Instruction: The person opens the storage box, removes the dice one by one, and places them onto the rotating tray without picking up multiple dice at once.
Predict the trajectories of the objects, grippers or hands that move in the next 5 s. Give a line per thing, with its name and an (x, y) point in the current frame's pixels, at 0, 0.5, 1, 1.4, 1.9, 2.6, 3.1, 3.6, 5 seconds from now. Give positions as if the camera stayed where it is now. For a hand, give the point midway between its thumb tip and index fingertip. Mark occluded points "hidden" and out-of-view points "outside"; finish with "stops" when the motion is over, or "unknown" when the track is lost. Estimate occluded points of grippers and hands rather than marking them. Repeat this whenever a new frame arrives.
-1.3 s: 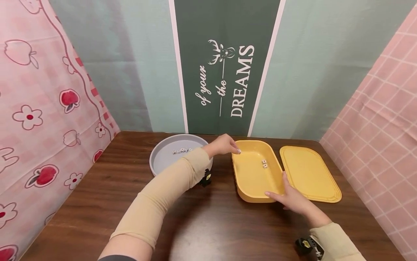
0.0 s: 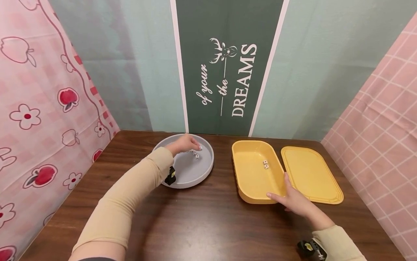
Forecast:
small white die: (201, 148) (195, 154) (193, 158) stops
left hand: (203, 152) (199, 157) (194, 160) (194, 161) (200, 156) (233, 148) (252, 150) (263, 147) (270, 157)

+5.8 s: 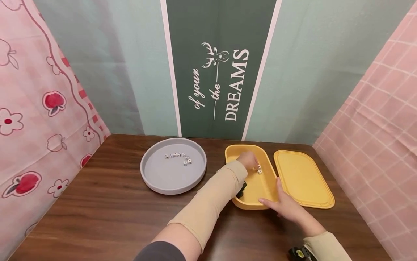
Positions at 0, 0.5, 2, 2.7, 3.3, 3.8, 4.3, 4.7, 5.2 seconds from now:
small white die: (259, 167) (257, 160) (232, 157) (208, 156) (189, 158) (180, 159) stops
left hand: (263, 169) (261, 162) (237, 160) (212, 160) (192, 161) (183, 161) (185, 164) (189, 156) (218, 150)

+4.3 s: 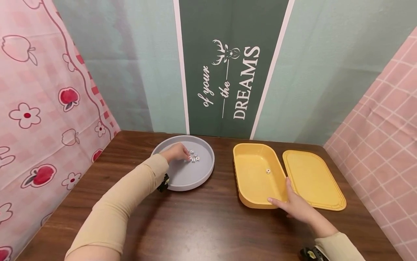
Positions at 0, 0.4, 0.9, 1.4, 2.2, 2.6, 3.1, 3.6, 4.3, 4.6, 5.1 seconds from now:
small white die: (268, 171) (268, 171) (268, 171) (268, 171) (268, 171) (269, 172) (267, 161) (262, 156) (248, 154) (237, 151) (217, 149)
left hand: (193, 161) (198, 154) (226, 148) (254, 147) (273, 160) (275, 174) (272, 164) (269, 158) (253, 156) (243, 153) (223, 151)

